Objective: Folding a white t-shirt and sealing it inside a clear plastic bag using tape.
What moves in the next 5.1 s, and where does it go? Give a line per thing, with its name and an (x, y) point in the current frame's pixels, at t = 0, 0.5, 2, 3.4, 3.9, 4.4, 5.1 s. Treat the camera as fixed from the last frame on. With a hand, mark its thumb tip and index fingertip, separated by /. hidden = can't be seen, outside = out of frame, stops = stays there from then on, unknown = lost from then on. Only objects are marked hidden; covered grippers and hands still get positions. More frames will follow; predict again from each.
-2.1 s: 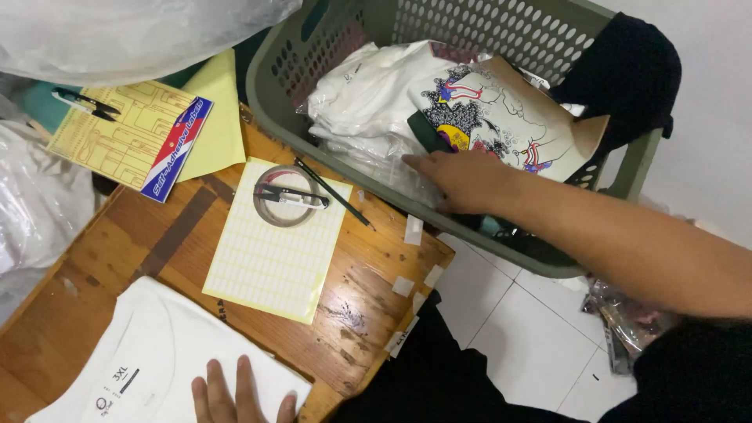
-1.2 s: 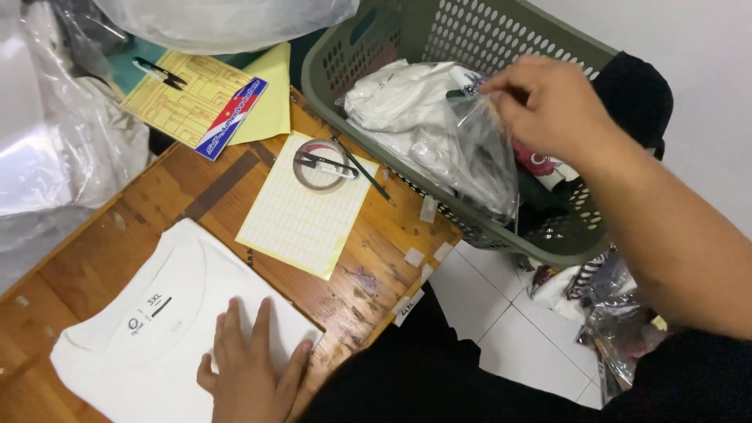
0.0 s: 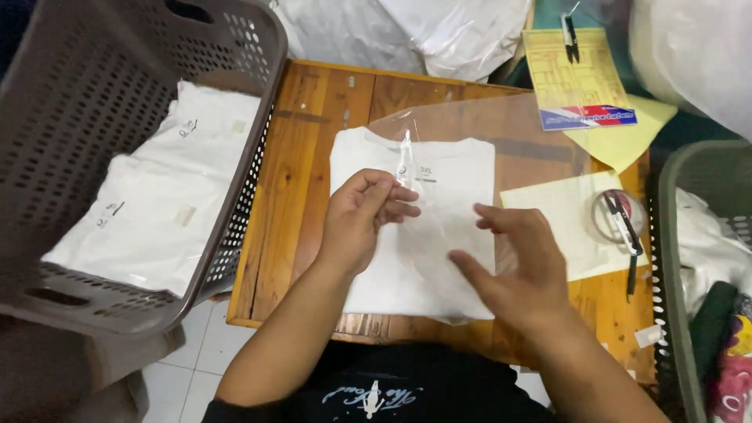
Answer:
clear plastic bag: (476, 188) (436, 170) (423, 149) (417, 140) (422, 140) (412, 131) (420, 125)
left hand: (386, 182)/(395, 185) (346, 184)/(347, 174) (321, 163)/(317, 162) (337, 196)/(327, 178) (340, 211)/(343, 197) (345, 187)/(338, 180) (355, 191)/(353, 174)
right hand: (463, 244)/(489, 201) (467, 262)/(495, 249) (471, 199)/(467, 176) (399, 216)/(427, 183) (472, 215)/(461, 194) (444, 216)/(477, 156) (469, 193)/(482, 177)

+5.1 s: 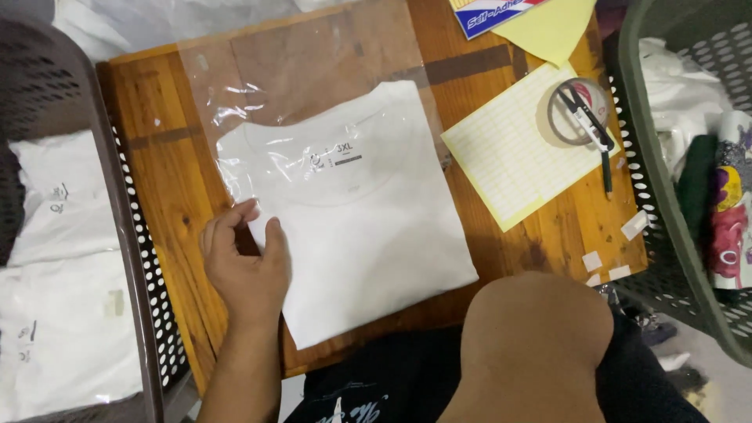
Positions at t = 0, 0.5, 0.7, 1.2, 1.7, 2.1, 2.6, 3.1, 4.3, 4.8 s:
folded white t-shirt: (350, 214) (350, 214) (350, 214) (350, 214) (347, 219) (343, 223) (351, 219) (338, 216) (359, 233) (389, 240)
clear plastic bag: (311, 100) (302, 103) (298, 100) (291, 113) (264, 102) (269, 109) (263, 118) (228, 127) (206, 173) (214, 173)
left hand: (269, 220)/(254, 205) (262, 221)/(240, 200) (262, 220)/(240, 199) (246, 218)/(227, 211) (260, 254)/(197, 223) (260, 235)/(200, 201) (284, 259)/(217, 230) (217, 219)/(136, 178) (307, 293)/(241, 260) (280, 257)/(256, 236)
right hand: (409, 156)/(417, 128) (370, 234)/(386, 219) (368, 258)/(391, 256) (411, 207)/(425, 162) (396, 194)/(425, 166) (375, 170)/(417, 129) (375, 162)/(431, 105) (354, 152)/(347, 128) (345, 191)/(366, 143) (363, 222)/(373, 225)

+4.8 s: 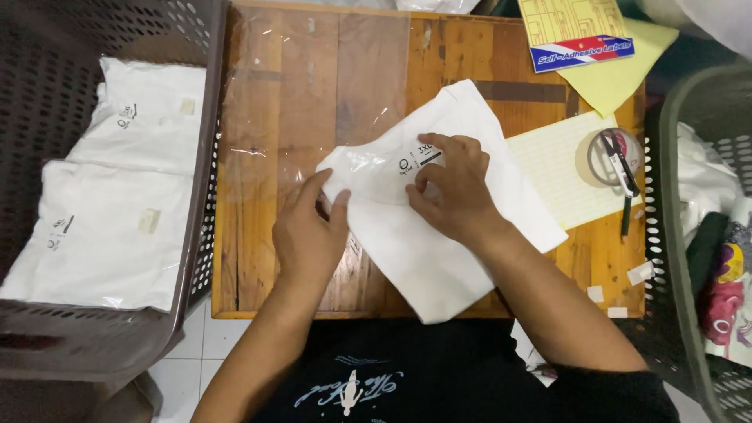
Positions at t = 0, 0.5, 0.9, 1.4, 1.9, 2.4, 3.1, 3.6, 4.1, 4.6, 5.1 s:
folded white t-shirt: (429, 217) (426, 206) (430, 203) (431, 202) (430, 203) (423, 203) (419, 202) (409, 205) (403, 208) (481, 238) (456, 250)
clear plastic bag: (317, 106) (301, 92) (294, 85) (322, 85) (330, 78) (311, 75) (316, 75) (326, 68) (345, 81) (367, 83) (412, 101)
left hand: (345, 193)/(328, 172) (286, 167)/(302, 156) (281, 143)/(298, 130) (354, 180)/(335, 140) (355, 173)/(333, 140) (284, 125)/(289, 122) (339, 194)/(301, 132) (359, 174)/(308, 103) (363, 159)/(330, 67) (348, 160)/(367, 119) (425, 176)/(419, 177)
right hand: (416, 191)/(424, 196) (429, 154)/(459, 114) (464, 121)/(487, 114) (464, 127)/(460, 99) (453, 160)/(460, 146) (407, 147)/(413, 135) (456, 125)/(484, 104) (435, 166)/(441, 139) (356, 231)/(381, 169) (502, 243)/(485, 220) (467, 272)/(448, 243)

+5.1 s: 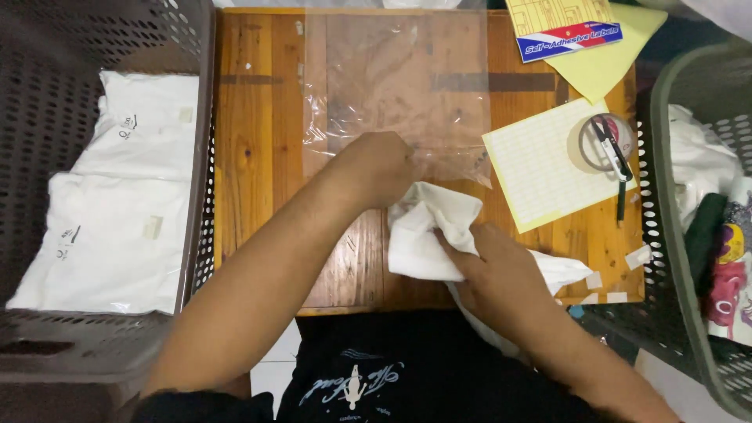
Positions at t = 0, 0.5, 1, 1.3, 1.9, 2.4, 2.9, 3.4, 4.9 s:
folded white t-shirt: (447, 241) (458, 212) (464, 220) (446, 213) (411, 205) (392, 185) (396, 173) (397, 176) (367, 144)
clear plastic bag: (397, 96) (414, 84) (414, 79) (412, 77) (391, 76) (361, 70) (380, 90) (373, 101) (365, 121)
left hand: (413, 169)/(409, 172) (427, 150)/(439, 140) (380, 153)/(382, 147) (393, 148)/(398, 137) (387, 137)/(398, 105) (373, 143)/(384, 111) (392, 196)/(411, 176) (316, 202)/(287, 143) (318, 186)/(344, 162)
right hand: (459, 262)/(439, 234) (466, 211)/(448, 176) (470, 198)/(462, 165) (456, 183)/(446, 151) (405, 150)/(402, 126) (370, 140)/(362, 110) (411, 125)/(412, 95) (404, 129)/(390, 92) (406, 131)/(400, 86)

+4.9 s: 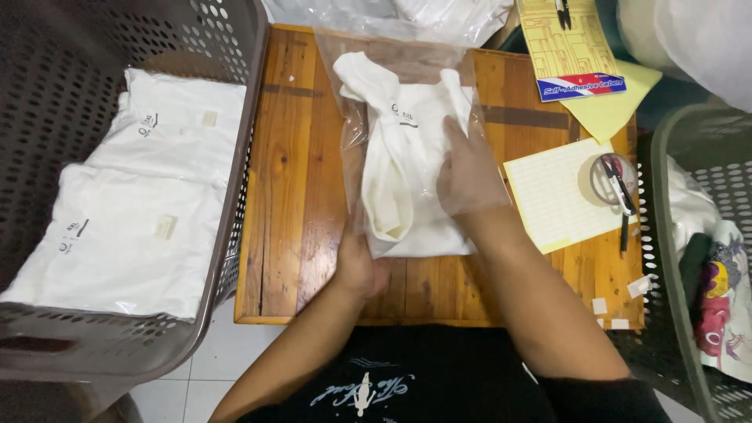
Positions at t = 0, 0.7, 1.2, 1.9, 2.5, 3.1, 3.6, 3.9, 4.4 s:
folded white t-shirt: (409, 162) (401, 162) (399, 155) (400, 156) (404, 126) (409, 127) (409, 125) (409, 128) (403, 120)
left hand: (361, 198)/(382, 178) (352, 202)/(381, 176) (345, 198)/(391, 184) (344, 196)/(377, 176) (367, 204)/(395, 194) (390, 239)/(346, 195) (397, 246)/(396, 212) (410, 246)/(412, 214) (404, 250)/(409, 220)
right hand: (446, 154)/(443, 112) (417, 159)/(423, 123) (366, 189)/(356, 153) (427, 242)/(394, 209) (410, 225)/(400, 180) (405, 224)/(387, 178) (387, 211)/(365, 168) (353, 159)/(345, 125) (329, 134)/(324, 100)

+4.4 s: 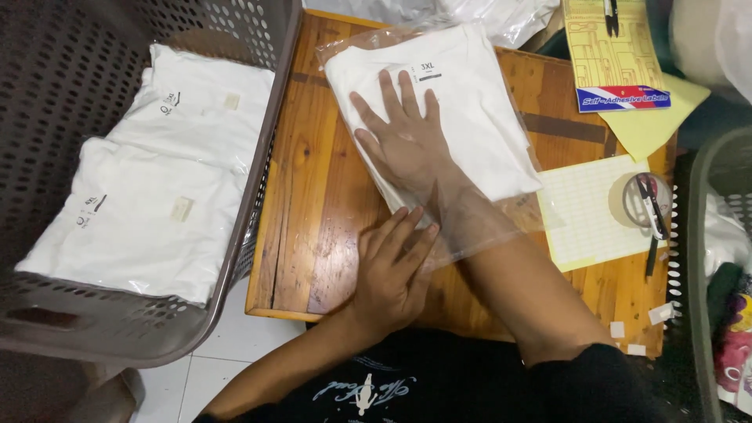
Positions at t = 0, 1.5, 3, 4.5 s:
left hand: (428, 259)/(436, 228) (463, 300)/(448, 241) (449, 320)/(437, 264) (474, 285)/(450, 240)
right hand: (357, 129)/(353, 93) (402, 193)/(419, 138) (433, 232)/(469, 181) (433, 158)/(495, 125)

